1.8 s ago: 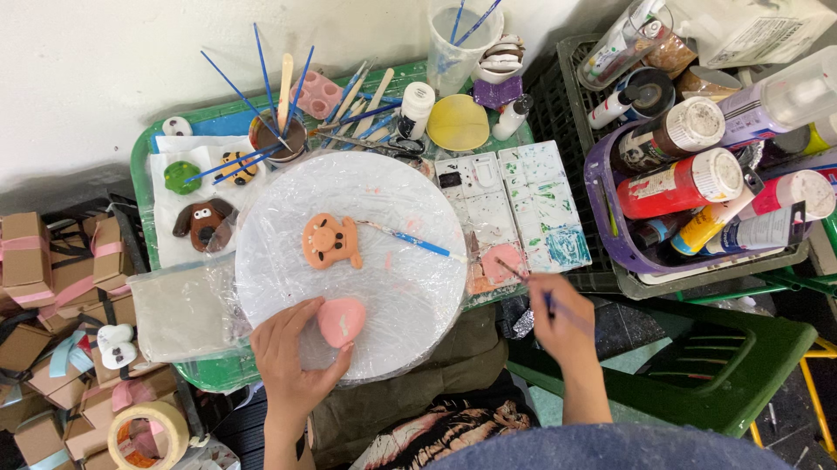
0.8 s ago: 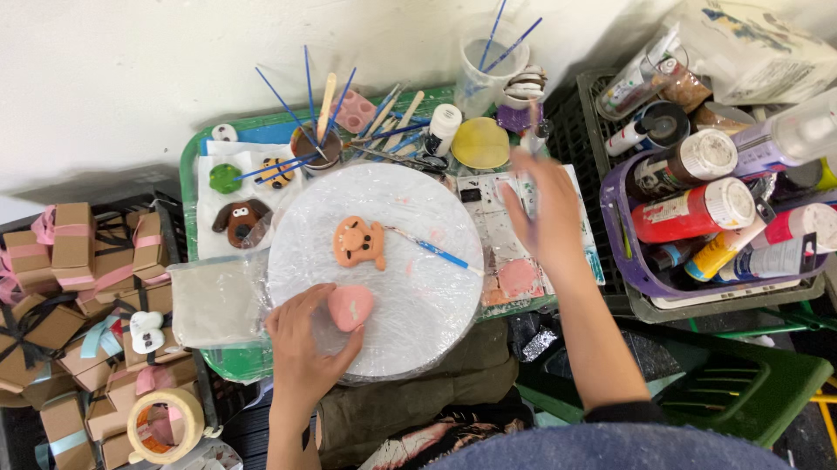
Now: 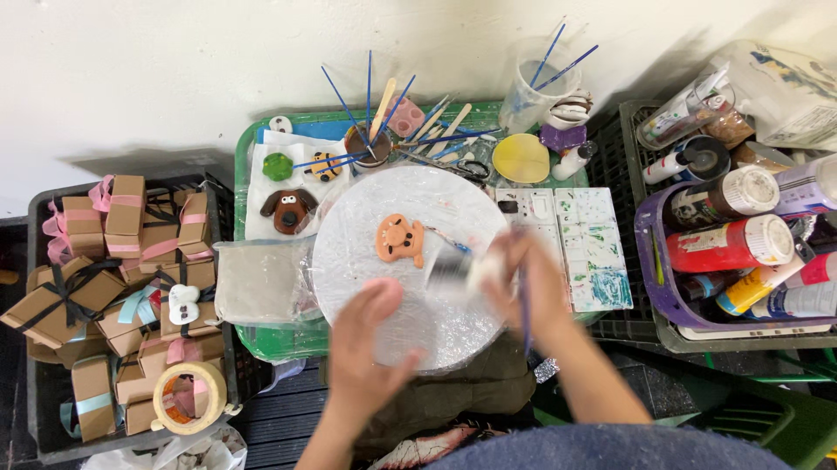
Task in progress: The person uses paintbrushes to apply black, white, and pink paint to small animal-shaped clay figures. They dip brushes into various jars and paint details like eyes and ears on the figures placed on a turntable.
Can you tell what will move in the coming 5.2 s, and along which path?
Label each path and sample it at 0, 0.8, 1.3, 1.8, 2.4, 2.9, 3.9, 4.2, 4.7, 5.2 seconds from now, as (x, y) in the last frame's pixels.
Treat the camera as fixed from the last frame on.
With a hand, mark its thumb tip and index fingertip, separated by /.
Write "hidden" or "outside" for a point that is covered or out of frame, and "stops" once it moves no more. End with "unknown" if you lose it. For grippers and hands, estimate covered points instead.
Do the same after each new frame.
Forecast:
dark blue paintbrush: (524, 294) (506, 356) (509, 344) (505, 329) (505, 308) (539, 308) (542, 390) (541, 389) (524, 364) (545, 346)
small white paint jar: (463, 270) (457, 359) (461, 364) (458, 349) (471, 348) (430, 325) (436, 322) (446, 325) (459, 329) (448, 317)
small white jar lid: (489, 272) (485, 360) (483, 356) (480, 347) (491, 331) (499, 306) (458, 289) stops
left hand: (419, 347)/(386, 297) (458, 352)/(455, 351) (452, 343)/(453, 342) (467, 344)/(460, 327) (486, 365)/(468, 328) (415, 329)/(426, 311) (442, 339)/(429, 302) (445, 342)/(433, 304) (447, 341)/(445, 310) (444, 335)/(434, 299)
right hand: (480, 280)/(505, 268) (481, 363)/(496, 358) (493, 351)/(491, 345) (491, 340)/(491, 334) (500, 314)/(492, 316) (506, 316)/(524, 308) (516, 378)/(531, 381) (500, 370)/(514, 365) (491, 350)/(500, 347) (542, 339)/(543, 342)

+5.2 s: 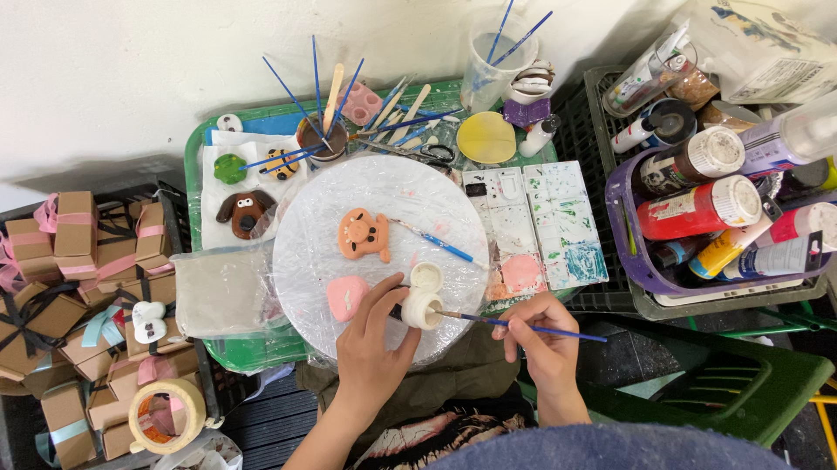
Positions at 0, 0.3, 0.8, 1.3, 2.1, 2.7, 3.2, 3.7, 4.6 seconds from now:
dark blue paintbrush: (521, 326) (522, 321) (521, 330) (529, 322) (579, 306) (568, 317) (566, 330) (585, 287) (600, 255)
small white paint jar: (417, 308) (416, 306) (417, 310) (418, 309) (421, 312) (419, 313) (420, 317) (418, 319) (414, 332)
left hand: (417, 326)/(403, 291) (418, 323)/(398, 287) (415, 324)/(402, 291) (418, 323)/(402, 291) (418, 327)/(407, 296) (416, 328)/(404, 296) (417, 331)/(405, 299) (416, 333)/(402, 301) (424, 345)/(402, 311)
right hand: (517, 320)/(518, 323) (526, 315)/(526, 318) (515, 323)/(518, 327) (535, 315)/(535, 320) (577, 300)/(575, 302) (565, 318)/(565, 313) (559, 327)/(559, 324) (602, 290)/(596, 289) (606, 247)/(597, 251)

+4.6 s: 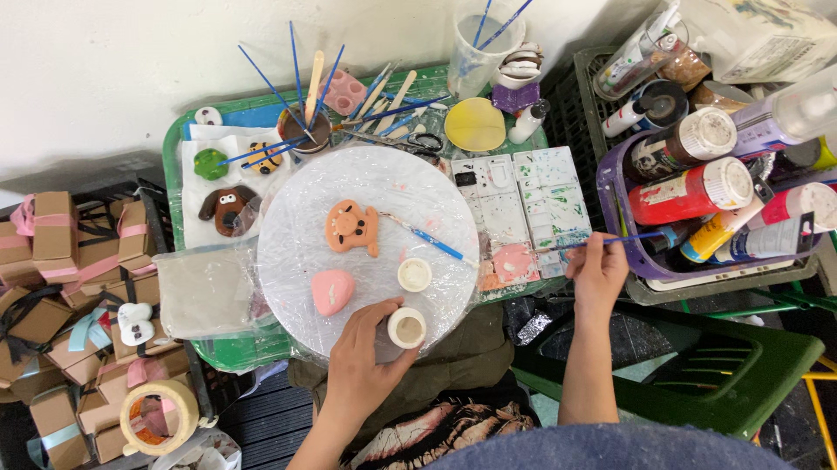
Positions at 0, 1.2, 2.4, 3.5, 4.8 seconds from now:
dark blue paintbrush: (591, 243) (572, 231) stops
small white paint jar: (405, 328) (406, 327) (424, 338) (430, 329) (442, 104)
small white jar lid: (415, 274) (415, 274) (461, 333) (457, 317) (443, 96)
left hand: (416, 341)/(393, 306) (415, 339)/(393, 303) (430, 340)/(441, 338) (444, 355)/(424, 310) (417, 215)/(400, 157)
right hand: (598, 234)/(589, 238) (594, 235)/(599, 241) (468, 354)/(462, 331) (462, 307)/(442, 307) (426, 111)/(454, 78)

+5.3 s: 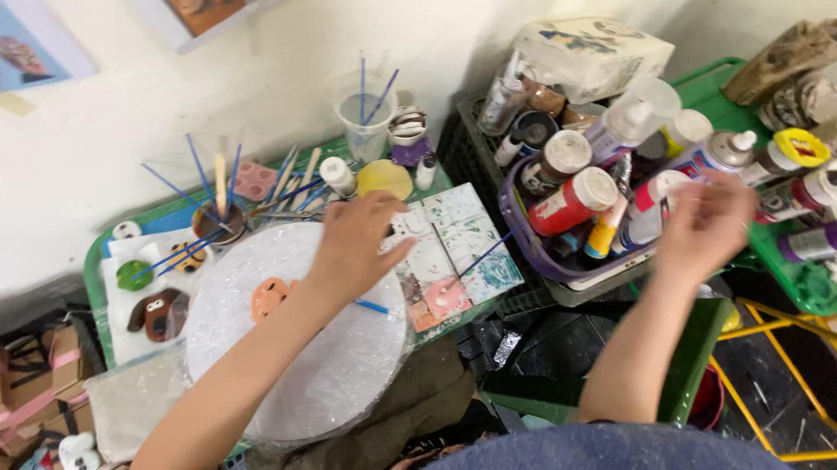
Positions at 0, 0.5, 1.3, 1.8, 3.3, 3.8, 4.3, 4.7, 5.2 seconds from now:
dark blue paintbrush: (477, 261) (477, 261) (477, 261) (477, 261) (477, 261) (548, 286) (465, 371) (464, 365) (466, 356)
bright pink paint jar: (647, 197) (666, 202) (484, 250) (274, 379) (362, 351) (372, 361) (372, 356) stops
white lid with pink rim: (671, 187) (691, 192) (517, 242) (298, 333) (344, 269) stops
left hand: (410, 244)/(404, 211) (632, 235)/(641, 225) (483, 281)/(472, 222) (264, 370)/(309, 359) (372, 373)/(331, 330) (374, 385)/(348, 331) (374, 383)/(349, 327) stops
right hand: (692, 183)/(706, 172) (664, 198)/(708, 172) (503, 225)/(508, 213) (326, 368)/(297, 336) (496, 245)/(512, 253) (558, 274)/(540, 280) (452, 371)/(457, 360) (444, 355)/(446, 353) (449, 347)/(449, 345)

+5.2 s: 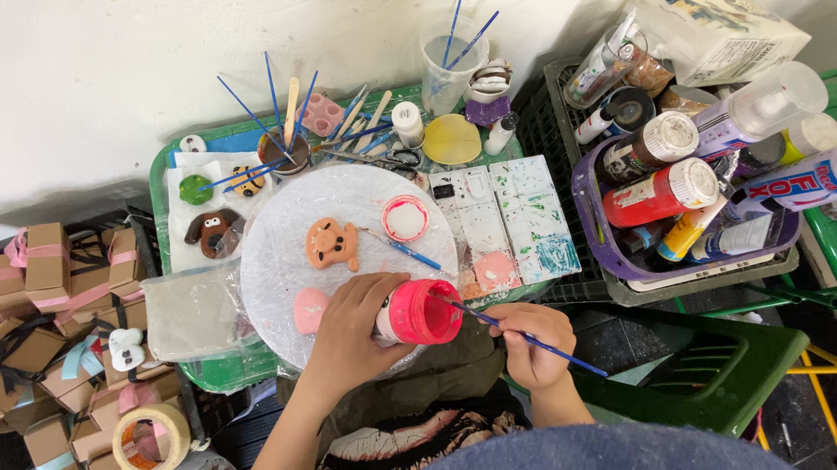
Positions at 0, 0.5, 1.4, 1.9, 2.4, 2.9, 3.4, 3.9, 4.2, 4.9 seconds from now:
dark blue paintbrush: (526, 337) (525, 331) (544, 295) (585, 293) (565, 294) (563, 294) (560, 293) (556, 295) (568, 294) (563, 292)
right hand: (507, 324)/(506, 322) (518, 323)/(514, 321) (579, 281)/(558, 287) (612, 287)/(591, 287) (580, 290)/(568, 291) (572, 288)/(562, 288) (562, 288)/(554, 287) stops

